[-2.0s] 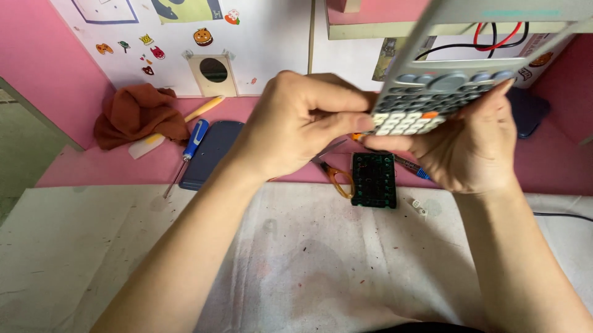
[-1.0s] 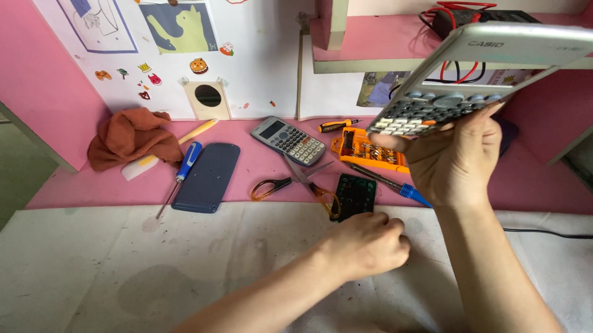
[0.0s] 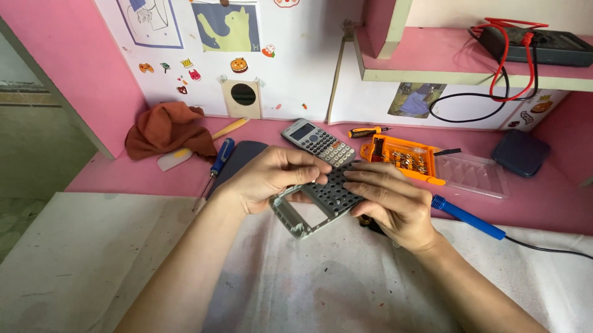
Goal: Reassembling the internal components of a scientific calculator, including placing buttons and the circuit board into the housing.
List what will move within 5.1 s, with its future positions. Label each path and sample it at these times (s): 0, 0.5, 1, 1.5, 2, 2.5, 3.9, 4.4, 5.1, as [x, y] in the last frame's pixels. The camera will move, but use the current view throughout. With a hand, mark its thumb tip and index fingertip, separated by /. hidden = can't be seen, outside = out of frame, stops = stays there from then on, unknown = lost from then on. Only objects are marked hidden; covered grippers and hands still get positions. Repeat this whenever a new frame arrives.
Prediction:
silver calculator front housing: [324, 196] [343, 174] [352, 177] [365, 189] [364, 201] [370, 218] [382, 227] [385, 236] [398, 219]
gray rubber keypad membrane: [339, 187] [344, 163] [350, 167] [364, 179] [363, 199] [368, 216] [389, 220] [394, 230] [404, 214]
small white calculator button: hidden hidden hidden hidden [313, 198] hidden hidden hidden [372, 219]
left hand: [318, 171]/[327, 167] [336, 165]/[336, 158] [358, 180]/[358, 169] [386, 205]/[392, 194] [323, 215]/[334, 189] [326, 204]/[329, 195] [347, 195]/[351, 207] [367, 203]/[364, 222] [371, 230]/[379, 210]
right hand: [348, 209]/[344, 184] [336, 192]/[373, 148] [343, 224]/[373, 139] [395, 224]/[369, 159] [405, 232]/[358, 175] [398, 246]/[348, 195] [414, 251]/[358, 195] [389, 267]/[355, 215] [405, 251]/[377, 205]

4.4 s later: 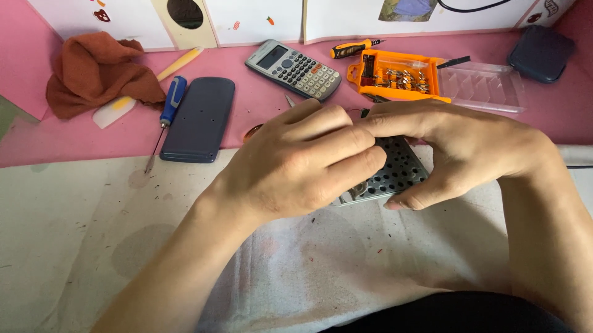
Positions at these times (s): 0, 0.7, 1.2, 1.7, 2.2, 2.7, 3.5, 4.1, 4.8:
silver calculator front housing: [385, 174] [399, 152] [396, 151] [393, 150] [391, 149] [390, 141] [387, 122] [382, 122] [380, 123]
gray rubber keypad membrane: [397, 166] [407, 144] [405, 144] [405, 145] [404, 144] [403, 136] [406, 119] [401, 119] [396, 120]
small white calculator button: hidden [364, 157] [358, 174] [353, 189] [350, 153] [352, 155] hidden hidden hidden
small white calculator button: [394, 181] [394, 181] [394, 181] [394, 181] [394, 181] [394, 181] [394, 181] [377, 164] [352, 137]
left hand: [359, 133]/[356, 161] [366, 171]/[377, 142] [356, 182]/[364, 167] [353, 198]/[359, 177] [349, 157]/[358, 144] [345, 155]/[356, 152] [366, 154]/[364, 133] [362, 194]/[361, 204] [345, 135]/[356, 128]
right hand: [391, 212]/[344, 153] [409, 189]/[372, 137] [407, 190]/[373, 135] [406, 192]/[374, 137] [407, 188]/[372, 134] [406, 179]/[372, 128] [406, 157]/[381, 109] [400, 156]/[376, 110] [396, 159]/[370, 111]

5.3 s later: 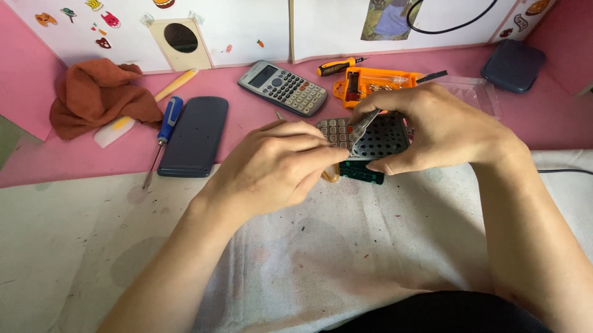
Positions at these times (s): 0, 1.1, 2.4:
silver calculator front housing: [361, 139] [357, 139] [324, 153]
gray rubber keypad membrane: [378, 135] [366, 135] [319, 153]
left hand: [324, 154]/[342, 149] [338, 166]/[327, 137] [282, 139]/[301, 122]
right hand: [377, 171]/[353, 126] [378, 174]/[347, 93] [328, 182]/[298, 166]

